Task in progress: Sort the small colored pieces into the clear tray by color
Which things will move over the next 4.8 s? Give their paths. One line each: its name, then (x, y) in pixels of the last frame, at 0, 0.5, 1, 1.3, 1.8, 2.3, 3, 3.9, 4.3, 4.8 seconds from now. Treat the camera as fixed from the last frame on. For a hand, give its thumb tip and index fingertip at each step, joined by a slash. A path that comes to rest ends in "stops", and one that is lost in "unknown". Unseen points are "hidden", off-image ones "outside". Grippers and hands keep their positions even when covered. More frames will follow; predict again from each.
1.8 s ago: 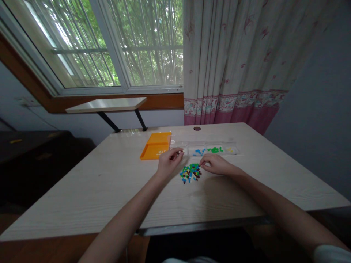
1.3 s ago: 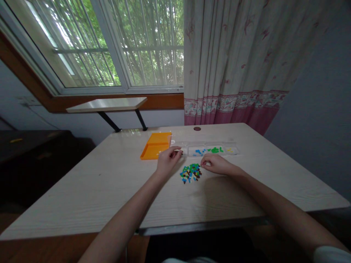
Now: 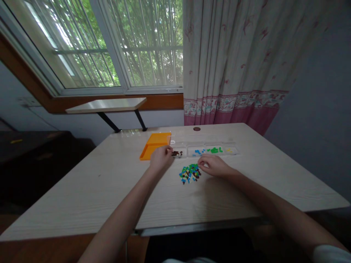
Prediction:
small white piece: hidden hidden hidden hidden hidden (192, 165) (193, 161) (180, 152) (172, 149) hidden
left hand: (172, 150)/(172, 151) (176, 155)/(180, 156) (178, 150)/(179, 152) (176, 150)/(177, 151) (186, 166)/(187, 167) (193, 166)/(191, 164) (191, 164)/(192, 164) (180, 153)/(181, 153) (173, 150)/(173, 150) (156, 149)/(155, 150)
right hand: (201, 165)/(199, 166) (202, 166)/(200, 166) (202, 166)/(200, 166) (202, 166)/(200, 166) (201, 167)/(199, 166) (194, 168)/(193, 166) (196, 164)/(194, 162) (201, 169)/(199, 170) stops

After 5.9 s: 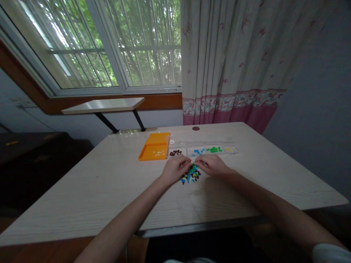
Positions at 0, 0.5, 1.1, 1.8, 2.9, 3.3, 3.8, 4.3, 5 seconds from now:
small white piece: (192, 161) (181, 153) (173, 150) hidden hidden hidden hidden hidden hidden
small blue piece: hidden hidden hidden hidden (194, 165) (195, 165) (212, 146) (208, 147) (207, 150)
left hand: (191, 164)/(191, 163) (182, 156)/(182, 154) (176, 151)/(175, 150) (157, 149)/(155, 150) (193, 167)/(193, 168) (193, 167)/(192, 167) (186, 166)/(187, 166) (185, 166)/(186, 166) (181, 167)/(185, 167)
right hand: (197, 164)/(196, 163) (200, 168)/(200, 168) (201, 167)/(199, 168) (201, 167)/(200, 167) (197, 167)/(195, 166) (198, 165)/(196, 165) (213, 146)/(212, 146) (211, 147)/(209, 147) (211, 151)/(209, 151)

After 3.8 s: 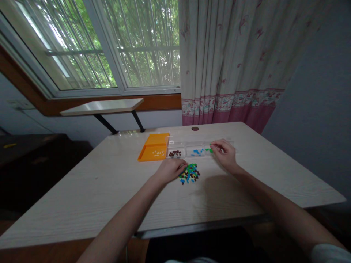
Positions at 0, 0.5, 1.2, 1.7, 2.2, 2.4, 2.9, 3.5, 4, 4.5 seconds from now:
small blue piece: hidden hidden hidden hidden (191, 166) (191, 166) (195, 160) (201, 154) (201, 152) hidden
right hand: (212, 146)/(211, 146) (210, 148)/(208, 147) (210, 151)/(208, 151) (197, 166)/(195, 166) (193, 169)/(192, 168) (193, 168)/(192, 167) (197, 162)/(196, 162) (203, 156)/(201, 155) (203, 154)/(201, 153) (203, 148)/(202, 149)

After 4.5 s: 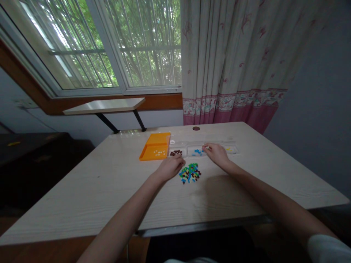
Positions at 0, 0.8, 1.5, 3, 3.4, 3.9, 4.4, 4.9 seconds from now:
small green piece: hidden (192, 166) (207, 150) (216, 146) hidden hidden hidden hidden
small green piece: hidden hidden hidden hidden (191, 165) (196, 160) (207, 149) (214, 143)
left hand: (183, 164)/(184, 166) (190, 167)/(190, 168) (181, 168)/(181, 170) (179, 168)/(181, 170) (189, 165)/(190, 168) (187, 172)/(187, 172) (181, 183)/(182, 183) (178, 184)/(178, 184)
right hand: (204, 148)/(203, 148) (194, 168)/(192, 167) (208, 153)/(205, 151) (218, 147)/(217, 147) (194, 169)/(193, 166) (198, 162)/(197, 161) (209, 151)/(208, 149) (216, 145)/(214, 143)

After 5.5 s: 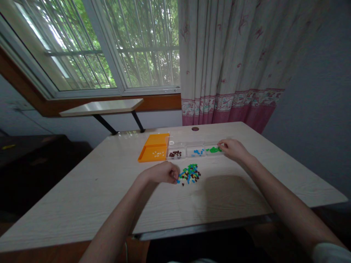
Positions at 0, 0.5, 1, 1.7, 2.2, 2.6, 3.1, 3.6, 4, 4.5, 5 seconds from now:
small blue piece: (178, 181) (189, 169) (190, 168) (206, 146) (204, 147) hidden hidden hidden hidden hidden hidden
small brown piece: (183, 184) (183, 184) (183, 184) (183, 185) (183, 185) (187, 166) (191, 166) (191, 164) (186, 156) (178, 149) (173, 148)
left hand: (176, 183)/(176, 182) (187, 172)/(188, 171) (188, 171)/(188, 168) (183, 187)/(184, 186) (183, 185)/(185, 186) (186, 171)/(186, 174) (189, 168)/(190, 169) (190, 166)/(190, 166) (185, 159)/(185, 159) (176, 152)/(175, 152) (172, 150)/(172, 149)
right hand: (220, 146)/(219, 146) (193, 172)/(190, 168) (193, 170)/(190, 167) (209, 149)/(206, 146) (206, 148)/(205, 146) (205, 149)/(203, 146) (192, 171)/(190, 167) (194, 168)/(192, 165) (194, 172)/(193, 171) (202, 180)/(196, 183) (201, 182)/(197, 183)

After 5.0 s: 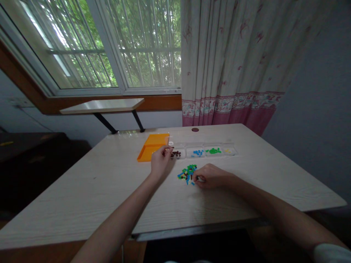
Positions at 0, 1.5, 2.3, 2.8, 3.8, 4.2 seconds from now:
small white piece: hidden (181, 154) (165, 148) hidden hidden hidden
left hand: (172, 150)/(171, 149) (180, 156)/(180, 155) (168, 148)/(167, 149) (155, 149)/(153, 149) (189, 167)/(189, 168) (189, 167)/(189, 168)
right hand: (200, 182)/(196, 184) (193, 181)/(193, 176) (195, 175)/(193, 175) (195, 172)/(193, 173) (194, 165)/(192, 166) (193, 168)/(193, 167)

